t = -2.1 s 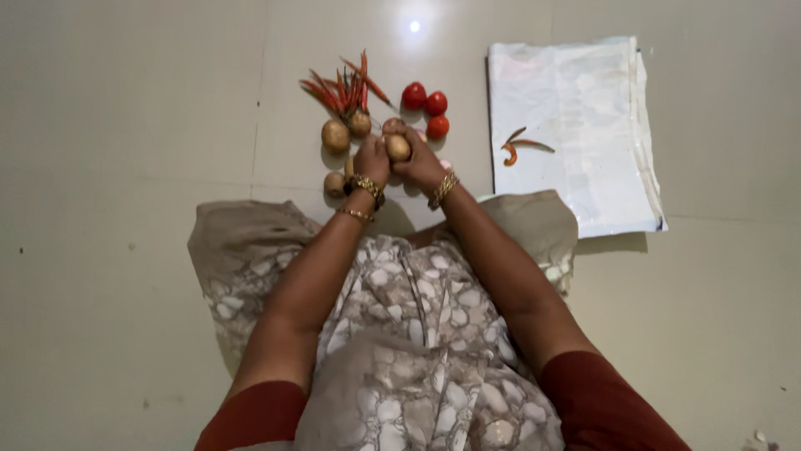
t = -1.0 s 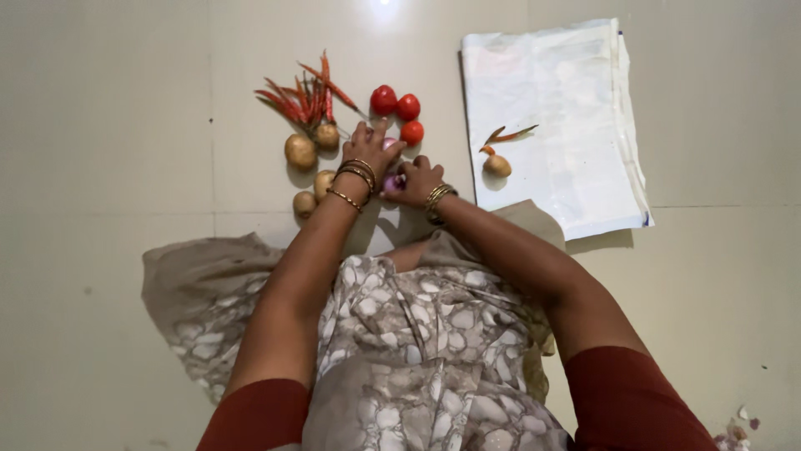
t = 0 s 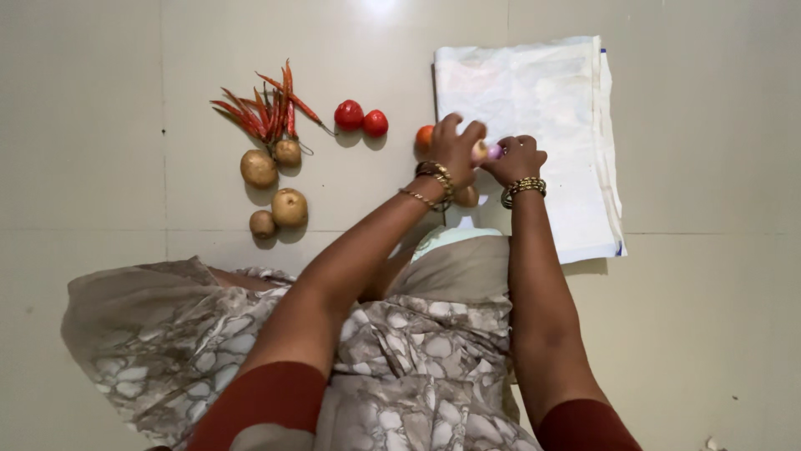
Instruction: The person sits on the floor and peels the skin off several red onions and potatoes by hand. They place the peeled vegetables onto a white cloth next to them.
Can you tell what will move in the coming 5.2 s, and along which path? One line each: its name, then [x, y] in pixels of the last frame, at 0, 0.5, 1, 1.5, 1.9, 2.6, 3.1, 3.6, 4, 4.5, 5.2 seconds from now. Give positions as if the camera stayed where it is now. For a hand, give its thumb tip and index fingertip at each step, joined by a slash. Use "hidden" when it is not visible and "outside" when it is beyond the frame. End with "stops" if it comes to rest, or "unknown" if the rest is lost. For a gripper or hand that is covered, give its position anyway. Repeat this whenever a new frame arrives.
large dark oval potato: [259, 168] [259, 168] [259, 168] [259, 168] [259, 168] [259, 168] [279, 171] hidden hidden hidden hidden
large pale potato: [289, 207] [289, 207] [289, 207] [289, 207] [289, 207] [289, 207] [289, 207] [289, 207] [289, 207] [289, 207] [431, 211]
small brown potato: [263, 223] [263, 223] [263, 223] [263, 223] [263, 223] [263, 223] [263, 223] [273, 230] [281, 234] [291, 240] [322, 224]
small tan potato: [287, 152] [287, 152] [287, 152] [287, 152] [287, 152] [287, 152] [287, 152] [287, 152] [287, 152] [287, 152] [358, 194]
bunch of red chilies: [265, 115] [265, 115] [265, 115] [265, 115] [265, 115] [265, 115] [265, 115] [304, 111] [481, 120] [524, 179] [524, 179]
large dark red tomato: [349, 115] [349, 115] [395, 96] [436, 79] [447, 87] [437, 118] stops
small red tomato: [376, 123] [376, 123] [398, 118] [455, 97] [472, 115] stops
orange-red tomato: [424, 137] [424, 137] [386, 187] [501, 123] [492, 143] [483, 156] [479, 163] stops
brownish red onion: [477, 150] [470, 116] [463, 139] stops
mauve onion: [408, 153] [457, 141] [504, 129] stops
purple onion: [494, 152] [484, 169] [475, 186] stops
left hand: [473, 169]/[483, 134] [503, 158]/[516, 128] [403, 137]/[396, 105] [459, 117]/[457, 80] [462, 114]/[463, 81] [361, 116]/[350, 74] [296, 172]/[264, 156] [312, 179]/[300, 150] [305, 175]/[314, 150] [293, 240]/[284, 220] [325, 241]/[314, 219]
right hand: [478, 164]/[499, 148] [494, 170]/[506, 154] [384, 198]/[377, 178] [491, 143]/[501, 110] [489, 156]/[495, 129] [475, 140]/[485, 119] [315, 138]/[355, 101] [324, 128]/[322, 100] [488, 140]/[495, 104] [451, 177]/[473, 145] [338, 242]/[335, 207]

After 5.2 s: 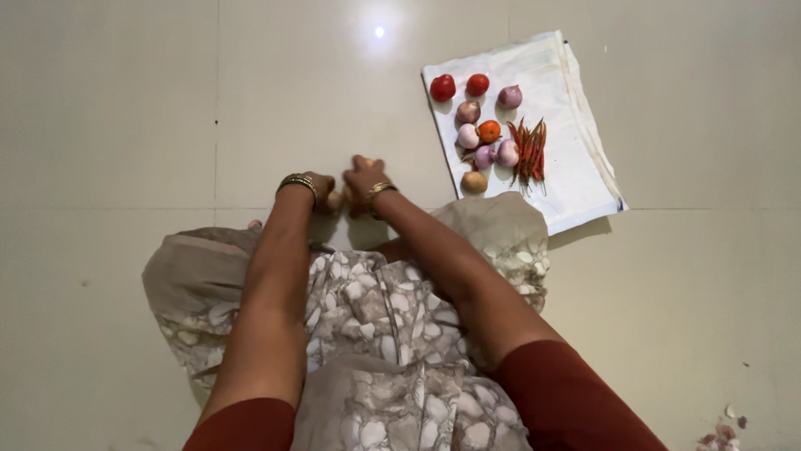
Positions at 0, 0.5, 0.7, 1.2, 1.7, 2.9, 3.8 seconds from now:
large dark oval potato: hidden [524, 170] [536, 162] [660, 107] [660, 107] [490, 98] [486, 97]
large pale potato: [451, 175] [553, 167] [551, 171] [551, 168] [545, 141] [342, 147] [325, 113]
small brown potato: [333, 199] [525, 149] [511, 151] [468, 154] stops
small tan potato: [368, 163] [487, 163] [532, 162] [502, 172] stops
left hand: [337, 216]/[324, 195] [522, 162]/[504, 150] [517, 145]/[509, 149] [461, 133]/[453, 137] [431, 126]/[425, 128] [332, 128]/[342, 132] [305, 97]/[337, 102]
right hand: [350, 217]/[345, 181] [552, 163]/[534, 151] [552, 169]/[544, 152] [544, 170]/[537, 151] [534, 145]/[537, 127] [485, 122]/[503, 99] [330, 135]/[322, 112]

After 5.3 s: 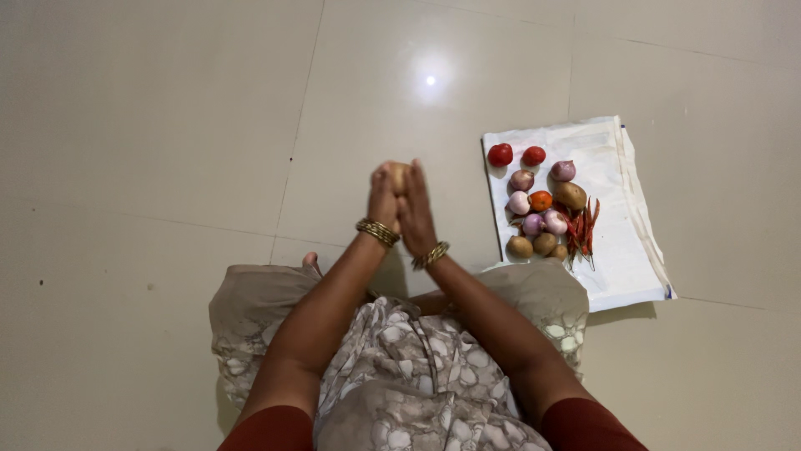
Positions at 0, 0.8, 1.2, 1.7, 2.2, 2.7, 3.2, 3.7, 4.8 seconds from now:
large pale potato: [397, 178] [407, 198] [411, 197] [410, 187] [435, 196] [417, 189] [399, 174] hidden [429, 194]
left hand: [384, 164]/[395, 164] [391, 163]/[413, 177] [409, 170]/[409, 175] [395, 164]/[405, 160] [437, 195]/[435, 170] [409, 169]/[423, 165] [396, 168]/[395, 154] [431, 183]/[436, 174] [424, 178]/[424, 172]
right hand: [399, 195]/[408, 167] [418, 174]/[408, 177] [425, 178]/[419, 178] [416, 190]/[426, 169] [458, 162]/[457, 148] [419, 175]/[426, 148] [405, 192]/[413, 162] [435, 170]/[431, 152] [450, 163]/[434, 156]

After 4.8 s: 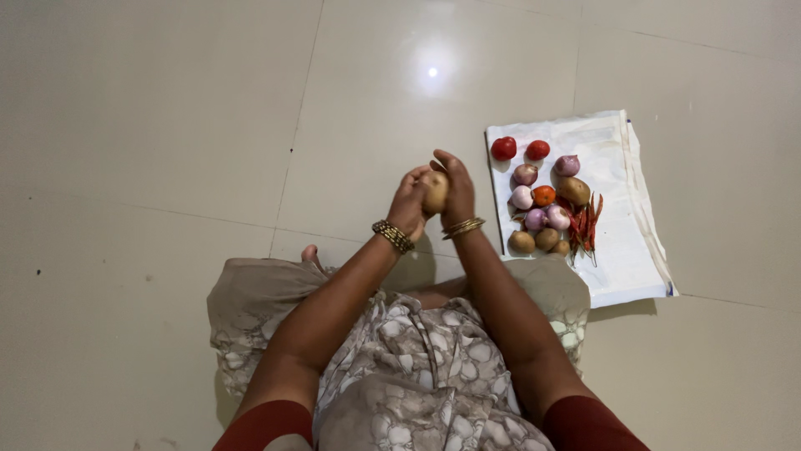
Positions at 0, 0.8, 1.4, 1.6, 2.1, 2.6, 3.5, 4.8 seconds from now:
large pale potato: [433, 192] [437, 194] [401, 164] [403, 166] [407, 171] [444, 196] [442, 196] [420, 190]
left hand: [428, 175]/[429, 169] [425, 176]/[438, 176] [385, 153]/[396, 149] [424, 174]/[434, 169] [396, 158]/[403, 152] [445, 188]/[446, 174] [449, 194]/[445, 175] [397, 246]/[360, 154]
right hand: [455, 160]/[438, 153] [450, 158]/[424, 162] [400, 200]/[402, 166] [432, 173]/[439, 147] [410, 188]/[417, 158] [466, 156]/[462, 144] [467, 156]/[466, 144] [439, 171]/[424, 165]

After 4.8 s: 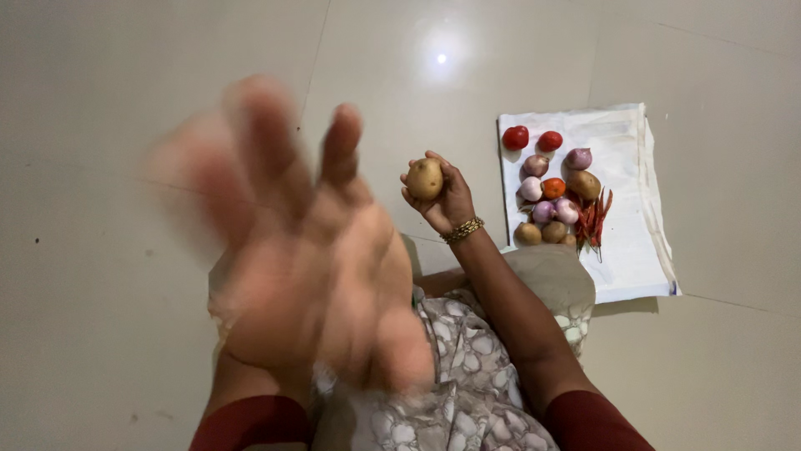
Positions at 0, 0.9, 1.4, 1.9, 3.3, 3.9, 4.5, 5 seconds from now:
large pale potato: [424, 179] [432, 188] [430, 191] hidden hidden [440, 186] hidden hidden
left hand: [407, 234]/[373, 136] [412, 241]/[375, 172] [436, 169]/[429, 162] [391, 134]/[409, 137] [397, 138]/[404, 134] [447, 178]/[445, 163] [409, 150]/[422, 152] [426, 157]/[431, 157]
right hand: [445, 160]/[429, 153] [443, 156]/[439, 164] [448, 153]/[434, 157] [406, 179]/[403, 150] [405, 180]/[406, 152] [454, 148]/[434, 145] [424, 160]/[423, 142] [433, 154]/[432, 138]

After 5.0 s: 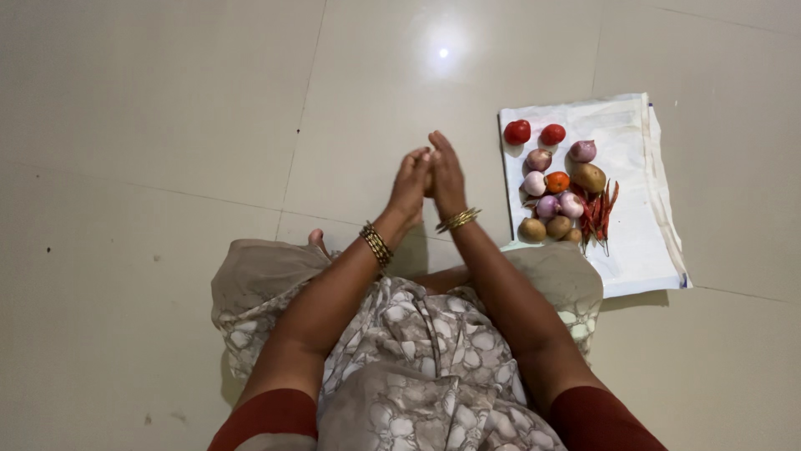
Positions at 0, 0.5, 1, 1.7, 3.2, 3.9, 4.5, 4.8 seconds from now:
large pale potato: hidden hidden [409, 151] [438, 179] [428, 179] [417, 175] [410, 171] [408, 170]
left hand: [428, 152]/[434, 153] [424, 152]/[429, 152] [406, 143]/[410, 143] [440, 166]/[439, 157] [426, 154]/[425, 154] [412, 145]/[422, 150] [392, 153]/[411, 156] [389, 150]/[408, 154]
right hand: [435, 149]/[434, 133] [429, 157]/[439, 127] [415, 171]/[420, 139] [450, 144]/[443, 127] [439, 151]/[434, 157] [417, 166]/[417, 145] [405, 175]/[412, 147] [408, 186]/[406, 148]

